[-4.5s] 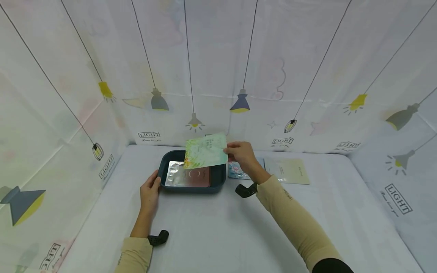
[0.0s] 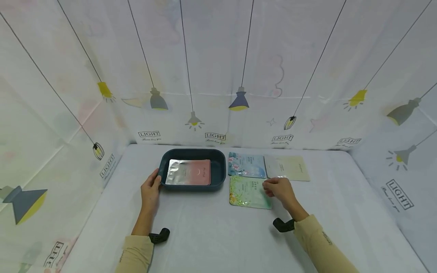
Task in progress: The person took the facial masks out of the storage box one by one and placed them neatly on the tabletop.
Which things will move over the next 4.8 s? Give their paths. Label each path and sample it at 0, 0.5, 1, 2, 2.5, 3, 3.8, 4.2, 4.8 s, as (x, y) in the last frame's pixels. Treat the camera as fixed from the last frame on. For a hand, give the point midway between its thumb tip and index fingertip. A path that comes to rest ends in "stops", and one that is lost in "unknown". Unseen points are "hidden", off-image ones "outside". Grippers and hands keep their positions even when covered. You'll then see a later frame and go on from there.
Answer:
right hand: (268, 183) (252, 171) (237, 163) (214, 164) (210, 174) (209, 175) (209, 170) (208, 166) (211, 162)

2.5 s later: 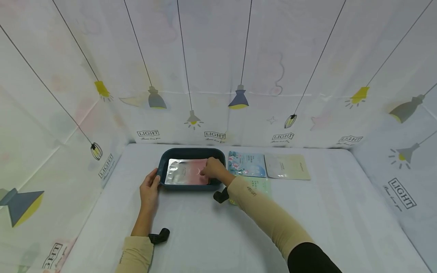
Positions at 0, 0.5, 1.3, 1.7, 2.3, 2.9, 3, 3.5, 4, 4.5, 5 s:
pink and silver facial mask packet: (188, 171) (186, 172) (184, 171) (184, 170) (187, 167) (197, 162) (199, 162) (206, 158) (219, 152) (234, 153) (249, 156)
right hand: (209, 174) (208, 175) (208, 169) (208, 166) (211, 161) (217, 156) (218, 155) (226, 150) (239, 146) (256, 147) (272, 150)

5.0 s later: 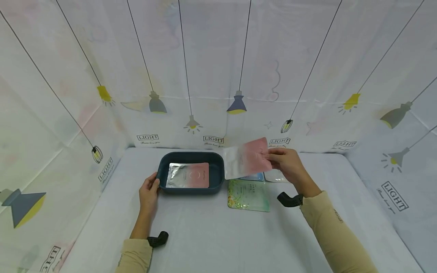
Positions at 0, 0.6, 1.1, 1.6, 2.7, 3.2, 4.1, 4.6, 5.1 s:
pink and silver facial mask packet: (247, 159) (262, 167) (275, 176) (286, 182) (293, 195) stops
right hand: (269, 153) (284, 161) (298, 169) (308, 177) (317, 195) (318, 198) (313, 188) (297, 175) (276, 159)

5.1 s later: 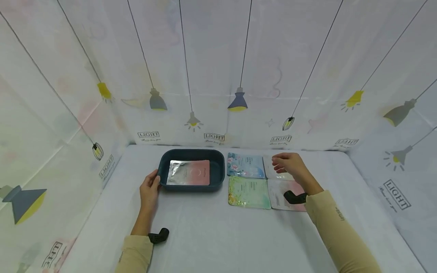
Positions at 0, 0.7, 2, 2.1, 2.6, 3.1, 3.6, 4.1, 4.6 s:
pink and silver facial mask packet: (188, 173) (188, 173) (187, 173) (186, 174) (184, 173) (183, 171) (184, 169) (190, 167) (196, 164)
right hand: (277, 157) (242, 146) (207, 171) (207, 170) (206, 169) (207, 169) (207, 167) (211, 162) (217, 158)

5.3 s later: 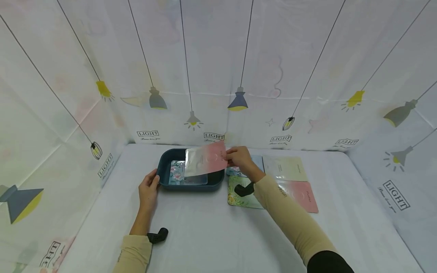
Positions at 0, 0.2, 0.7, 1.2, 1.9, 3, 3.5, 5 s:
pink and silver facial mask packet: (206, 160) (208, 159) (216, 159) (224, 160) (235, 162) (252, 179) (254, 197) (249, 225)
right hand: (229, 155) (231, 155) (240, 155) (248, 157) (261, 162) (279, 178) (281, 195) (274, 226)

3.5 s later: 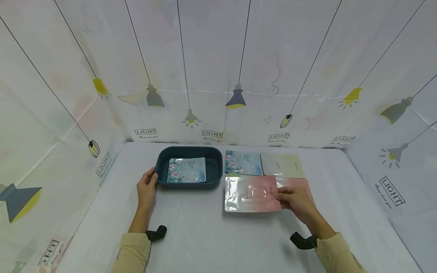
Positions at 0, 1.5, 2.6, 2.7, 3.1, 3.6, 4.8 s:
pink and silver facial mask packet: (252, 194) (246, 222) stops
right hand: (278, 192) (272, 223) (267, 184) (264, 181) (252, 170) (239, 163) (211, 159)

